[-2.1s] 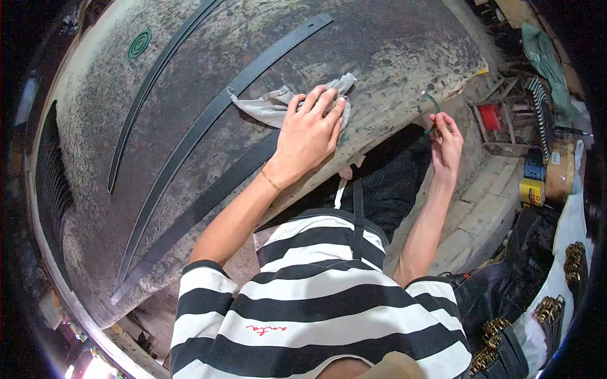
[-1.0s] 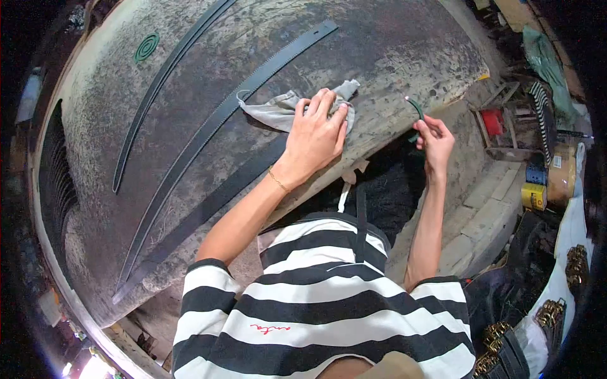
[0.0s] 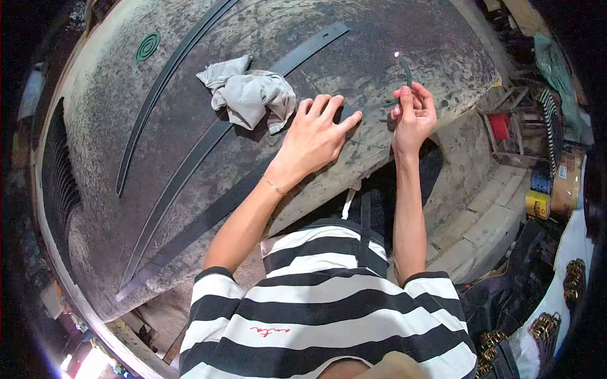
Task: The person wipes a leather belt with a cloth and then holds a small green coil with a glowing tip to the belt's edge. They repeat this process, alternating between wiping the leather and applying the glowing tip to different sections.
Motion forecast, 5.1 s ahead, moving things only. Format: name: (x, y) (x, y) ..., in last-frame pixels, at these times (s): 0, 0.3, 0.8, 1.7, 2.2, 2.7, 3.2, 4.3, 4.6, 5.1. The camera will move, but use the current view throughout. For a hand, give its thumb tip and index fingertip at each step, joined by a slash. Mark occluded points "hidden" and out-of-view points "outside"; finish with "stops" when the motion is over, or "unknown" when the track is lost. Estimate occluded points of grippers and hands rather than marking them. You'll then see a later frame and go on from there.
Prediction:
left hand: (340, 131)/(361, 112) (340, 133)/(360, 116) (343, 126)/(346, 104) (345, 131)/(346, 108) (338, 131)/(334, 112) (341, 149)/(336, 142) (270, 165)/(261, 158) (152, 278)/(154, 278) (158, 269)/(160, 271) (144, 279)/(144, 282)
right hand: (407, 87)/(409, 83) (406, 88)/(408, 83) (406, 88)/(408, 83) (406, 90)/(412, 83) (407, 88)/(411, 82) (410, 87)/(415, 80) (415, 86)/(418, 80) (418, 91)/(418, 86) stops

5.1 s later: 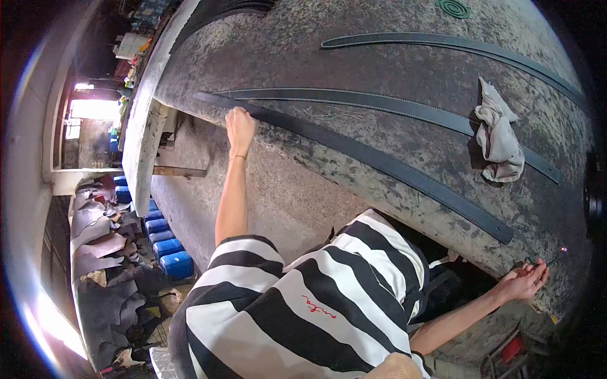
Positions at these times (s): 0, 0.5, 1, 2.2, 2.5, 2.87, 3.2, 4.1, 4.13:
black leather belt: (340, 143) (338, 145) (369, 164) (407, 173) (429, 182) (435, 185) (415, 175) (459, 168) (459, 168)
green incense coil piece with glowing tip: (551, 262) (551, 260) (550, 261) (550, 258) (550, 257) (550, 257) (549, 258) (545, 274) (544, 270)
left hand: (249, 113)/(244, 115) (235, 102)/(228, 98) (237, 104)/(232, 99) (487, 261)/(511, 229) (500, 267)/(521, 246) (502, 267)/(521, 252) (459, 210)/(473, 184) (425, 196)/(435, 162) (413, 185)/(420, 151)
right hand: (544, 267)/(545, 265) (544, 266)/(546, 264) (540, 264)/(546, 265) (544, 261)/(546, 259) (544, 261)/(546, 259) (545, 260)/(547, 258) (541, 262)/(544, 261) (537, 280)/(538, 278) (535, 276)/(537, 273)

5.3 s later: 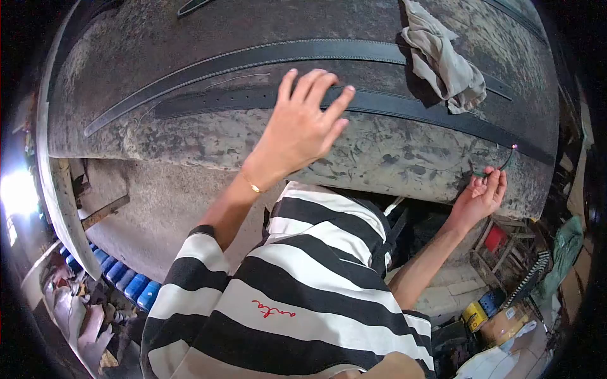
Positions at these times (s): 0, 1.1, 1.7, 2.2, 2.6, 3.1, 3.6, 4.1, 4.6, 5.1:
black leather belt: (389, 105) (347, 104) (355, 119) (355, 119) (355, 119) (354, 119) (352, 117) (383, 124) (406, 125) (408, 133)
green incense coil piece with glowing tip: (505, 165) (507, 164) (506, 165) (506, 164) (506, 164) (505, 165) (506, 165) (519, 166) (450, 87) (429, 104)
left hand: (341, 121)/(350, 91) (375, 127)/(388, 105) (277, 159)/(256, 118) (275, 141)/(270, 110) (269, 138)/(267, 112) (264, 135)/(267, 113) (260, 125)/(251, 111) (325, 125)/(318, 119) (303, 112)/(310, 105) (319, 145)/(322, 125)
right hand: (499, 175)/(500, 167) (498, 174)/(502, 168) (498, 175)/(501, 169) (498, 175)/(500, 169) (498, 173)/(501, 169) (498, 174)/(500, 170) (498, 174)/(500, 170) (509, 178)/(509, 172) (451, 105)/(454, 92) (431, 113)/(431, 104)

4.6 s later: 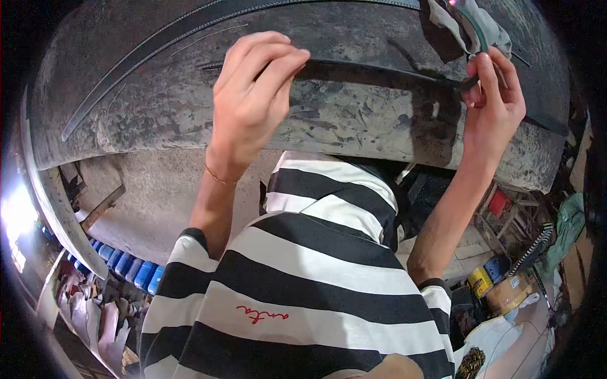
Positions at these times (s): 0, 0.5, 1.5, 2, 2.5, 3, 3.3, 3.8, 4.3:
grey cloth rag: (471, 24) (471, 24) (475, 38) (440, 40) (391, 49) (332, 67) (339, 83) (331, 85) (214, 96)
black leather belt: (432, 80) (432, 90) (415, 87) stops
green incense coil piece with glowing tip: (482, 40) (454, 57) (407, 69) (408, 72) (408, 74) (465, 77) (499, 100) (500, 92) (502, 95)
left hand: (294, 65)/(304, 53) (318, 105)/(321, 79) (476, 25)/(491, 13) unknown
right hand: (485, 61)/(486, 46) (458, 67)/(456, 58) (414, 82)/(418, 77) unknown

